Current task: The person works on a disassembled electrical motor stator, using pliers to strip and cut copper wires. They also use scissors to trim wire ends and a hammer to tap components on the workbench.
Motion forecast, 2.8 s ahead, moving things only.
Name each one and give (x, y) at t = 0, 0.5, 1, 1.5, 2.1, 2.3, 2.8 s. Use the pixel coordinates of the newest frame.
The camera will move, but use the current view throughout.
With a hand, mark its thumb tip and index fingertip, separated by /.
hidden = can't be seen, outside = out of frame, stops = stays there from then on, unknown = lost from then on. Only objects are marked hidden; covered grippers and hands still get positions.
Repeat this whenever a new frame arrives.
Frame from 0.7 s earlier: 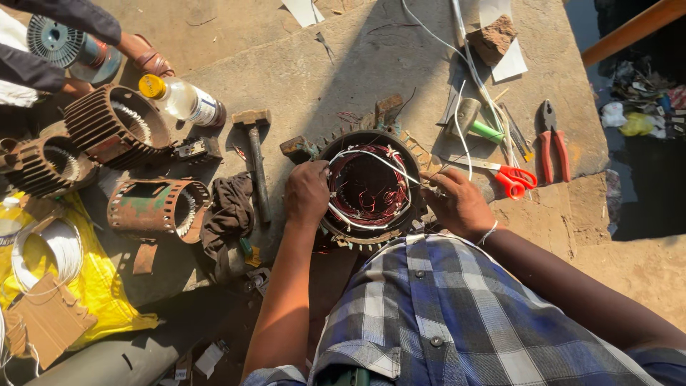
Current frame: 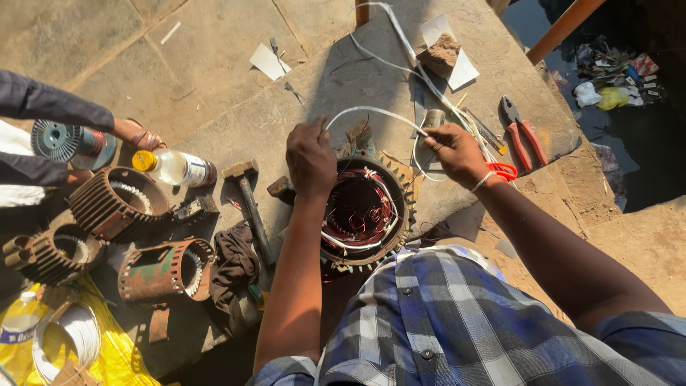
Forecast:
white insulating wire sleeve: (373, 108) (438, 50) (465, 58) (455, 82) (516, 99) (551, 71) (435, 132)
left hand: (325, 133)/(323, 119) (468, 87)/(472, 85) (474, 92)/(475, 93) (416, 64)/(408, 61) (464, 114)/(464, 105) (496, 148)/(495, 147) (437, 167)/(438, 168)
right hand: (424, 143)/(421, 137) (482, 101)/(482, 87) (504, 99)/(505, 92) (518, 99)/(521, 94) (572, 94)/(564, 95) (594, 22)/(591, 25) (491, 182)/(493, 174)

